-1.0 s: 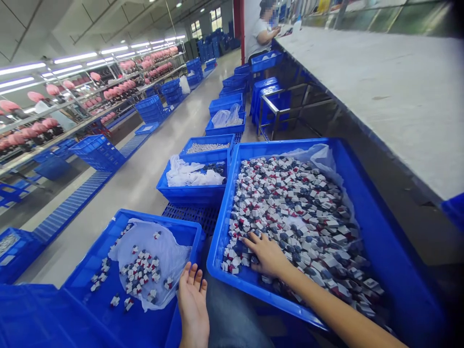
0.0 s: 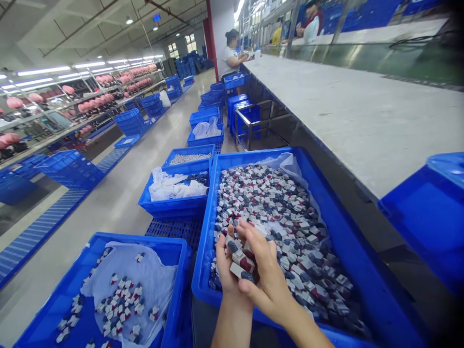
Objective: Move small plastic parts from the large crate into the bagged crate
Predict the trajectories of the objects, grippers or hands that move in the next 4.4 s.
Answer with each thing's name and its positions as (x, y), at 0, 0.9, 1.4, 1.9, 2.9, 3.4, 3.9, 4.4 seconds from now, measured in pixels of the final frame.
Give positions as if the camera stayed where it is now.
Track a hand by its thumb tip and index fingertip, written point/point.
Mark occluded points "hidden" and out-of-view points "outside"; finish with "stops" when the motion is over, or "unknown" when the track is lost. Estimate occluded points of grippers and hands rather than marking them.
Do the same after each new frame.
handful of small plastic parts: (241, 258) (236, 265) (241, 274) (254, 281) (241, 273) (238, 285) (239, 276) (240, 268)
left hand: (225, 236)/(236, 227) (213, 244)/(227, 226) (221, 248)/(235, 232) (255, 265)/(239, 243) (223, 249)/(239, 234) (216, 252)/(222, 231) unknown
right hand: (239, 279)/(240, 229) (253, 291)/(252, 250) (257, 259)/(254, 233) (254, 230)/(251, 239) (269, 265)/(259, 258) (258, 304)/(252, 285) (248, 332)/(242, 281) (258, 288)/(254, 265)

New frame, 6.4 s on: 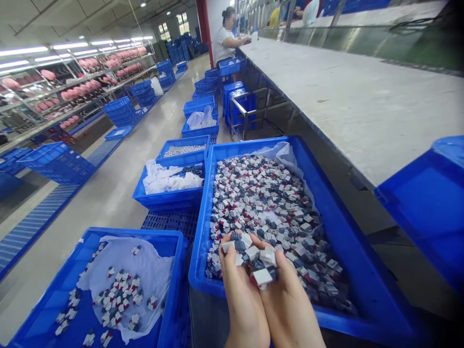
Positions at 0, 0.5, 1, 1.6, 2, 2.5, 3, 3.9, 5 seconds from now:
handful of small plastic parts: (251, 257) (192, 272) hidden hidden hidden hidden hidden hidden hidden
left hand: (230, 245)/(234, 232) (185, 261)/(185, 250) (126, 302)/(129, 294) (168, 272)/(166, 265) (165, 273)/(165, 265) (173, 276)/(173, 267) (190, 260)/(194, 252) (194, 260)/(197, 252) (215, 233)/(219, 229)
right hand: (278, 249)/(253, 236) (235, 271)/(235, 238) (246, 242)/(250, 220) (244, 238)/(245, 226) (241, 240)/(241, 228) (241, 238)/(241, 228) (238, 243)/(239, 227) (225, 234)/(225, 219) (231, 220)/(232, 219)

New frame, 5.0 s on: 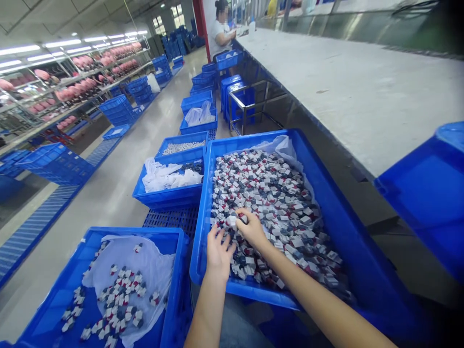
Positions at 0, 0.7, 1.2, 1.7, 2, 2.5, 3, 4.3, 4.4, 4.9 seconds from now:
handful of small plastic parts: (233, 221) (234, 239) (238, 241) (231, 243) (227, 246) (229, 250) (231, 249) (228, 253) (227, 252) (222, 253)
left hand: (215, 229)/(219, 225) (219, 224)/(233, 216) (219, 228)/(229, 218) (211, 232)/(222, 217) (215, 234)/(227, 220) (212, 234)/(223, 218) (210, 234)/(219, 216) (207, 235)/(216, 216) stops
right hand: (231, 215)/(232, 215) (253, 236)/(241, 221) (284, 227)/(267, 215) (241, 256)/(240, 235) (236, 262)/(230, 249) (247, 263)/(232, 262) (250, 261)/(249, 238) (253, 264)/(258, 244) (255, 263)/(263, 244) (283, 261)/(283, 241)

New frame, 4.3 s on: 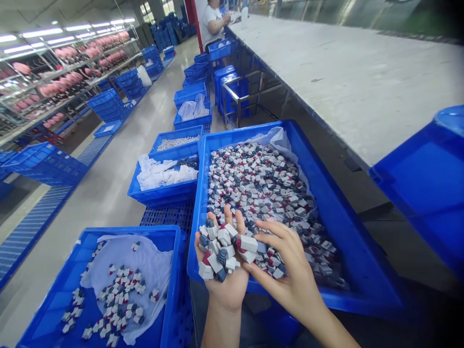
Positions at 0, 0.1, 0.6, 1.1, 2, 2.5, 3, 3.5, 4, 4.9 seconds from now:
handful of small plastic parts: (223, 249) (223, 248) (217, 250) (223, 252) (234, 257) (231, 255) (229, 256) (231, 258) (236, 262) (226, 260)
right hand: (248, 259)/(253, 239) (251, 258)/(258, 239) (279, 256)/(278, 235) (205, 252)/(202, 234) (238, 224)/(238, 232) (243, 270)/(239, 239) (247, 271)/(242, 239) (263, 243)/(257, 229) (270, 231)/(264, 238) (273, 232)/(268, 242)

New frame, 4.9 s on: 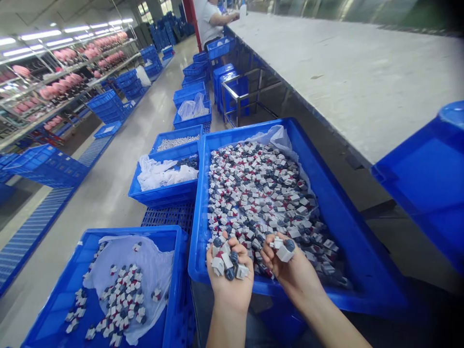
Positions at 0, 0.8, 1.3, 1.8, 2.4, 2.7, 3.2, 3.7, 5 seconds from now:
right hand: (275, 231)/(269, 242) (238, 278)/(230, 240) (275, 245)/(269, 222) (262, 264)/(252, 227) (255, 261)/(250, 229) (257, 260)/(251, 234) (256, 239)/(258, 231) (256, 259)/(252, 226) (253, 229)/(254, 228)

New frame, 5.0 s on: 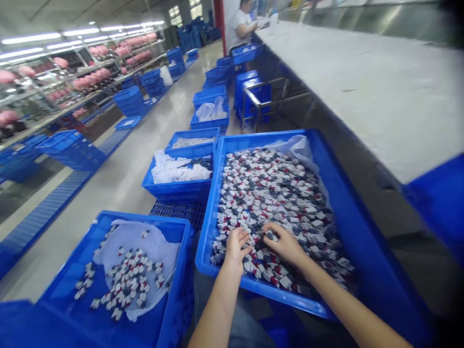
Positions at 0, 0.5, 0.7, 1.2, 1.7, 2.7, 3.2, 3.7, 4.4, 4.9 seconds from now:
handful of small plastic parts: (270, 235) (256, 232) (249, 230) (225, 224) (234, 230) (234, 230) (232, 242) (248, 243) (258, 244) (217, 245)

